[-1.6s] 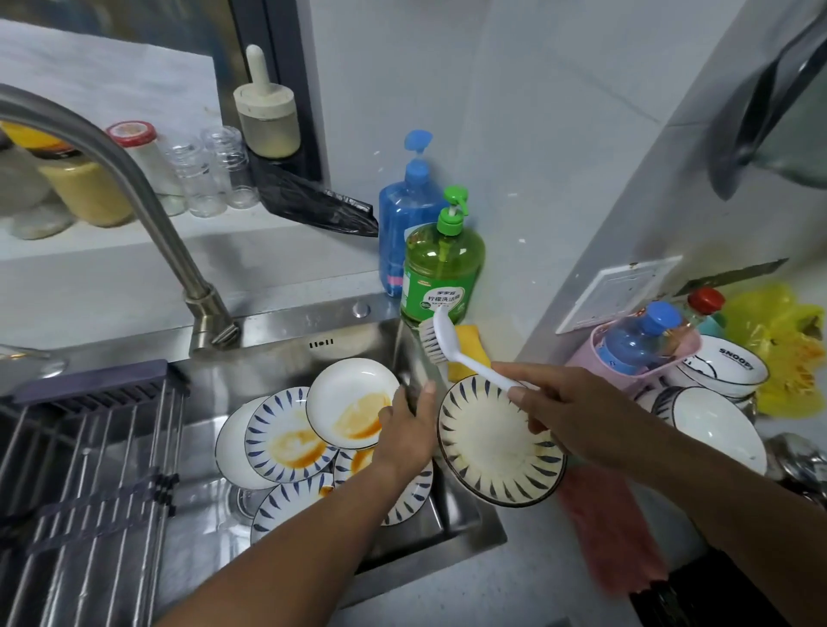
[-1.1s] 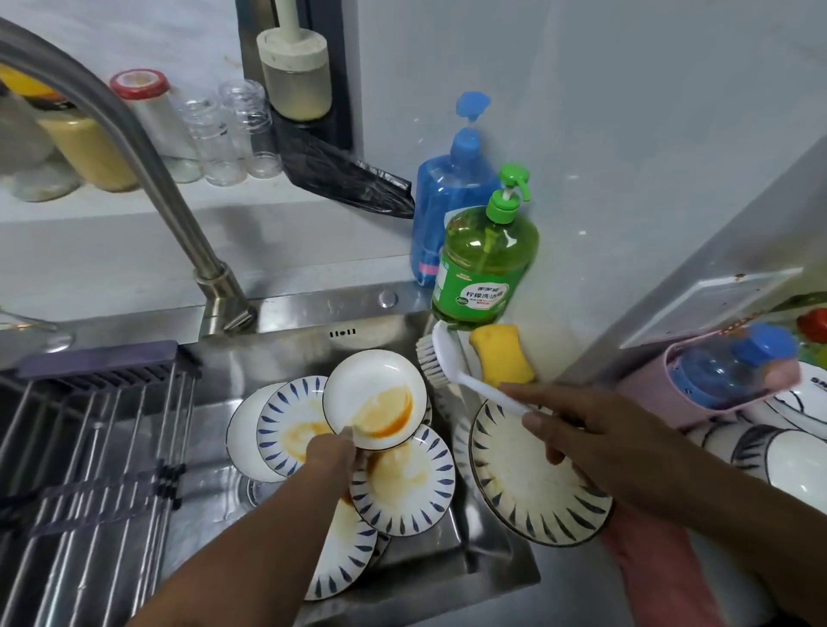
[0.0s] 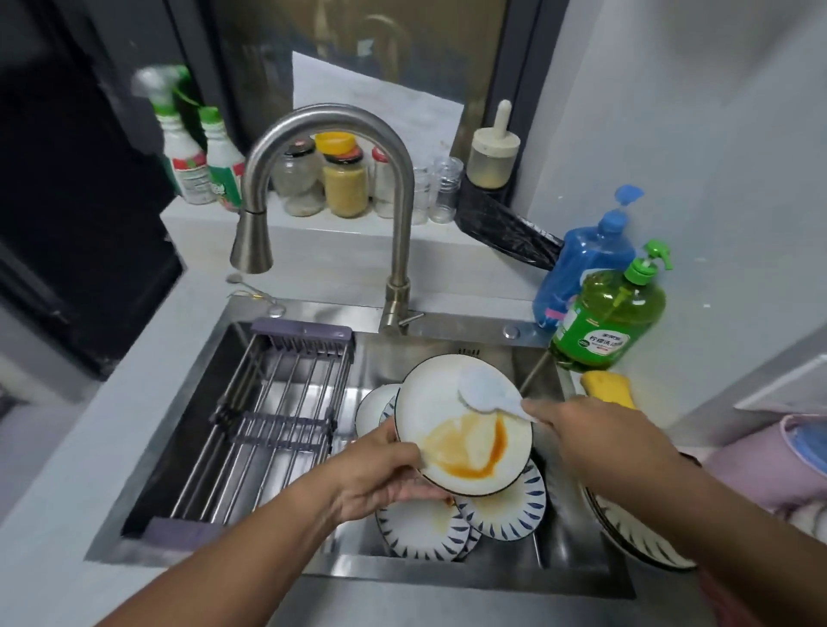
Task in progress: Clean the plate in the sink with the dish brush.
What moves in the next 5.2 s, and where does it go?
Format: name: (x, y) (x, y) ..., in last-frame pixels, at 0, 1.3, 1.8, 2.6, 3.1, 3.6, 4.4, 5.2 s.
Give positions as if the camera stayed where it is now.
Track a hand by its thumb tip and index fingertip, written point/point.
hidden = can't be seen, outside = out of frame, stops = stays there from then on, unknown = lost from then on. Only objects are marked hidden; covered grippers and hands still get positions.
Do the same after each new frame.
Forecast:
white dish brush: (509, 405) (424, 445) (477, 477) (489, 441) (498, 418) (492, 420) (464, 458) (520, 443)
white plate with dark rim: (463, 424) (439, 438) (414, 420) (416, 437) (423, 436) (429, 442) (435, 457) (477, 456)
left hand: (430, 472)/(439, 431) (406, 500)/(422, 440) (395, 467)/(392, 418) (377, 422)/(387, 428) (389, 426)/(394, 420) (395, 429)/(402, 421) (391, 427)/(408, 433) (432, 412)/(442, 413)
right hand: (547, 424)/(513, 395) (463, 456)/(432, 429) (520, 486)/(489, 471) (524, 460)/(497, 435) (566, 449)/(515, 416) (546, 452)/(499, 419) (504, 464)/(473, 443) (559, 475)/(528, 435)

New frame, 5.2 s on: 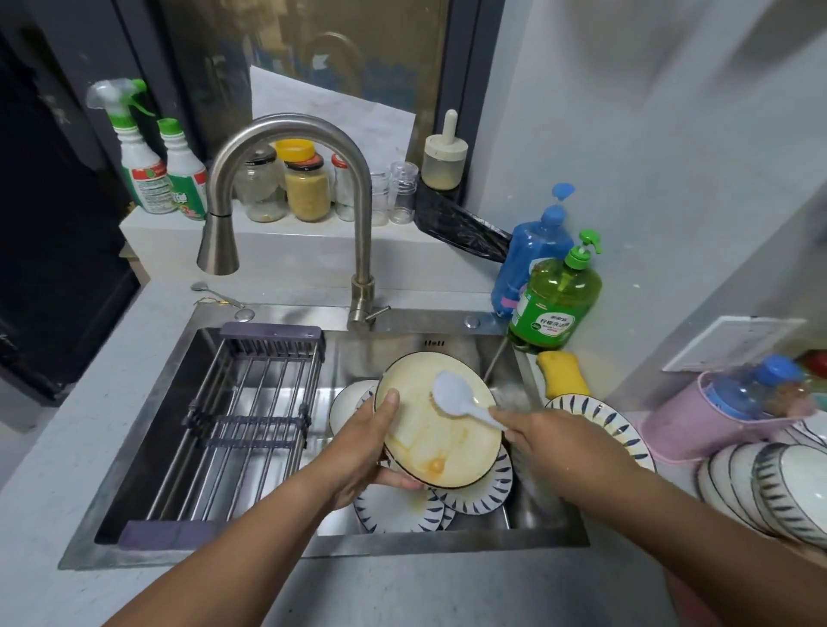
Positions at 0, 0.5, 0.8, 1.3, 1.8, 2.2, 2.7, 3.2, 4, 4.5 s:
white dish brush: (479, 412) (595, 321) (633, 349) (634, 356) (582, 357) (510, 359) (477, 360) (464, 383) (476, 402) (466, 386)
white plate with dark rim: (438, 419) (549, 424) (591, 436) (601, 440) (595, 454) stops
blue-striped plate: hidden (393, 413) (393, 413) (393, 413) (393, 413) (392, 411) (391, 412) (403, 404) stops
left hand: (398, 391)/(408, 393) (494, 372)/(497, 395) (546, 388)/(536, 394) (547, 395)/(533, 392) (522, 401)/(487, 394) (401, 450)/(404, 460) (407, 443)/(410, 451) (398, 436)/(387, 423) (383, 441)/(393, 393) (379, 447)/(386, 393)
right hand: (514, 436)/(486, 405) (621, 347)/(605, 327) (658, 378)/(642, 350) (662, 384)/(646, 352) (613, 385)/(597, 356) (534, 380)/(523, 353) (501, 378)/(487, 356) (492, 388)/(474, 381) (505, 413)/(478, 399) (504, 398)/(473, 381)

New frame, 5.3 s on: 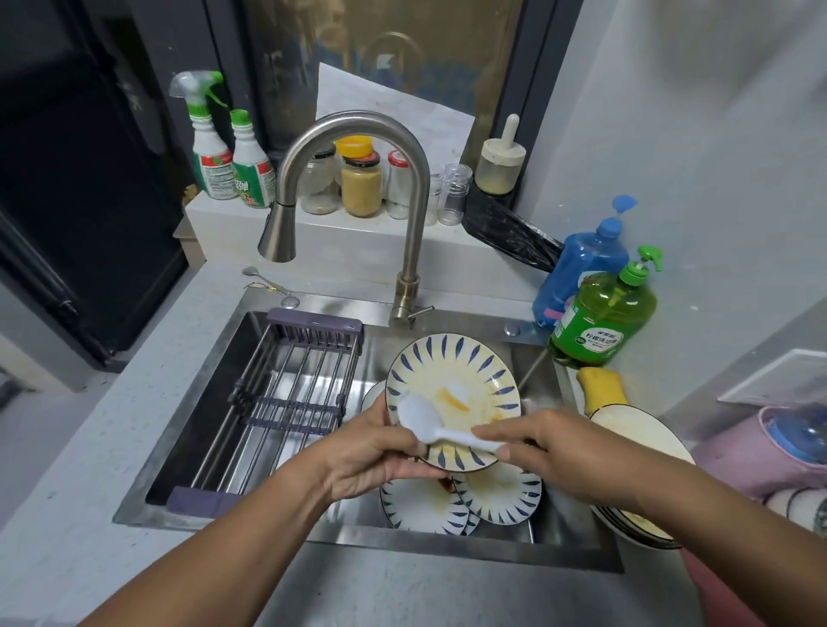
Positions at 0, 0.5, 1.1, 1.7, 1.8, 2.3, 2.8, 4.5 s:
white dish brush: (452, 437) (500, 416) (453, 436) (476, 381) (515, 380) (587, 365) (700, 380) (554, 374)
blue-striped plate: (452, 401) (437, 395) (454, 403) (474, 426) (462, 411) (529, 417) (655, 452) (650, 458)
left hand: (425, 460)/(431, 400) (410, 452)/(422, 385) (427, 457)/(432, 409) (428, 452)/(445, 411) (424, 438)/(437, 397) (479, 377)/(487, 389) (587, 400)/(594, 424) (461, 481)/(459, 478)
right hand: (495, 444)/(468, 427) (535, 428)/(506, 408) (489, 450)/(463, 430) (544, 389)/(489, 363) (573, 395)/(527, 369) (627, 387)/(605, 369) (739, 411)/(715, 382) (582, 395)/(570, 373)

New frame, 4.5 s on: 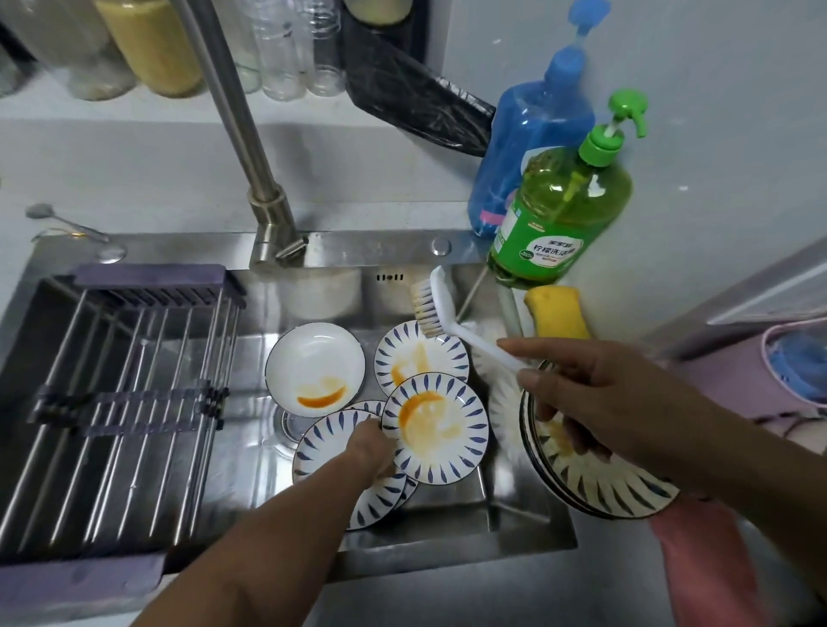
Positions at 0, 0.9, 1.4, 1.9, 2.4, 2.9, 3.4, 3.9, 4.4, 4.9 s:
white dish brush: (476, 340) (343, 447) (280, 473) (310, 502) (264, 496) (333, 476) (346, 496) (340, 407) (491, 399) (683, 342)
blue-striped plate: (434, 428) (333, 448) (256, 521) (196, 455) (213, 522) (212, 532) (182, 480) (286, 544) (387, 518) (598, 471)
left hand: (394, 443)/(394, 436) (315, 475)/(333, 415) (259, 529)/(291, 439) (223, 462)/(222, 382) (242, 540)/(269, 433) (211, 440)/(251, 429) (206, 405)/(229, 380) (275, 431)/(305, 406) (342, 418)/(368, 412) (531, 369)/(532, 383)
right hand: (519, 367)/(499, 339) (397, 462)/(379, 432) (342, 485)/(293, 442) (364, 523)/(338, 485) (333, 509)/(297, 467) (392, 488)/(351, 444) (395, 509)/(373, 491) (395, 433)/(364, 395) (552, 431)/(511, 386) (752, 394)/(722, 356)

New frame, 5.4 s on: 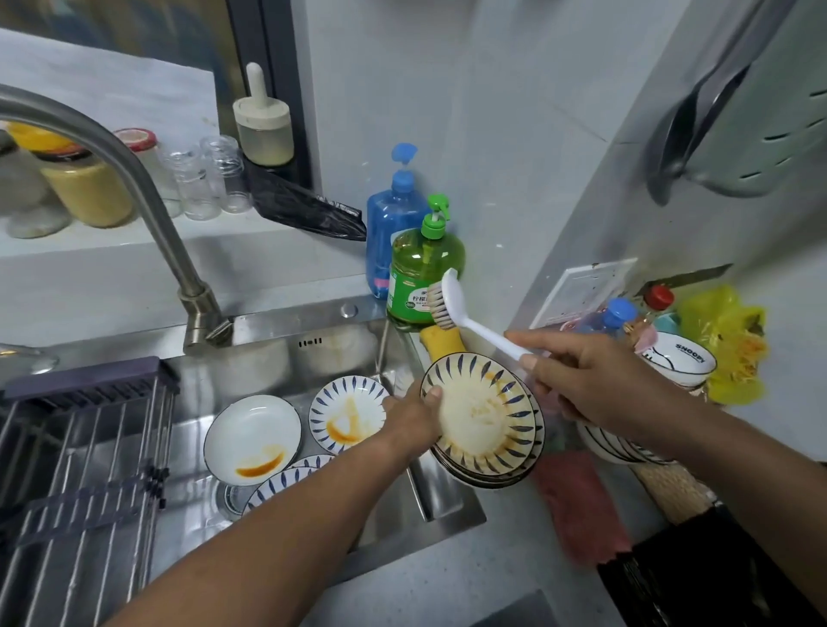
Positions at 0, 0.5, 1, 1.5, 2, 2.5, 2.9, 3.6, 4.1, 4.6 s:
white dish brush: (482, 332) (438, 342) (338, 385) (305, 402) (346, 432) (266, 459) (254, 476) (249, 497) (237, 424) (274, 482)
blue-striped plate: (275, 487) (275, 487) (285, 516) (287, 515) (256, 456) (184, 500) (140, 488) (120, 498) (155, 526) (135, 465)
left hand: (434, 385)/(427, 383) (433, 386)/(395, 378) (248, 491)/(251, 487) (249, 536)/(256, 522) (260, 498)/(264, 462) (241, 516)/(251, 456) (216, 499)/(207, 437) (205, 483)/(225, 459) (216, 520)/(235, 454) (190, 451)/(181, 420)
right hand: (526, 355)/(504, 333) (479, 361)/(459, 339) (377, 392)/(353, 377) (341, 405)/(320, 391) (379, 430)/(363, 429) (303, 455)/(276, 440) (296, 483)/(271, 474) (293, 478)/(266, 472) (291, 418)/(246, 405) (315, 477)/(304, 476)

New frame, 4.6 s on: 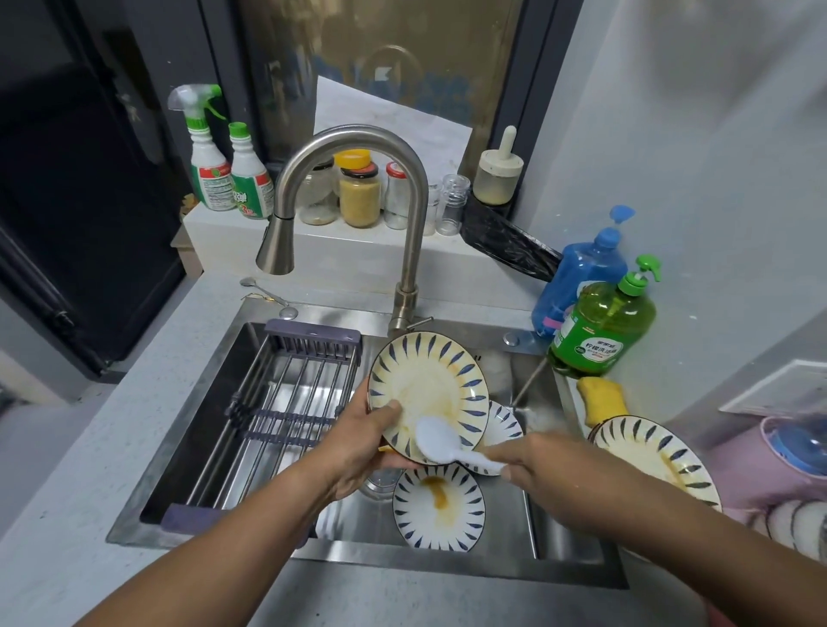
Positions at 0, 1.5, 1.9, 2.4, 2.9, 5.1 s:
white dish brush: (468, 456) (454, 409) (516, 411) (566, 431) (693, 391) (513, 409)
blue-striped plate: (428, 397) (458, 422) (461, 435) (498, 442) (636, 457) (635, 444)
left hand: (402, 409)/(397, 383) (407, 394)/(428, 402) (416, 404)/(428, 407) (450, 395)/(460, 407) (573, 394)/(582, 422) (402, 511)/(409, 514)
right hand: (507, 465)/(491, 462) (489, 423)/(464, 403) (557, 423)/(529, 411) (606, 440)/(583, 428) (735, 414)/(709, 392) (551, 422)/(529, 407)

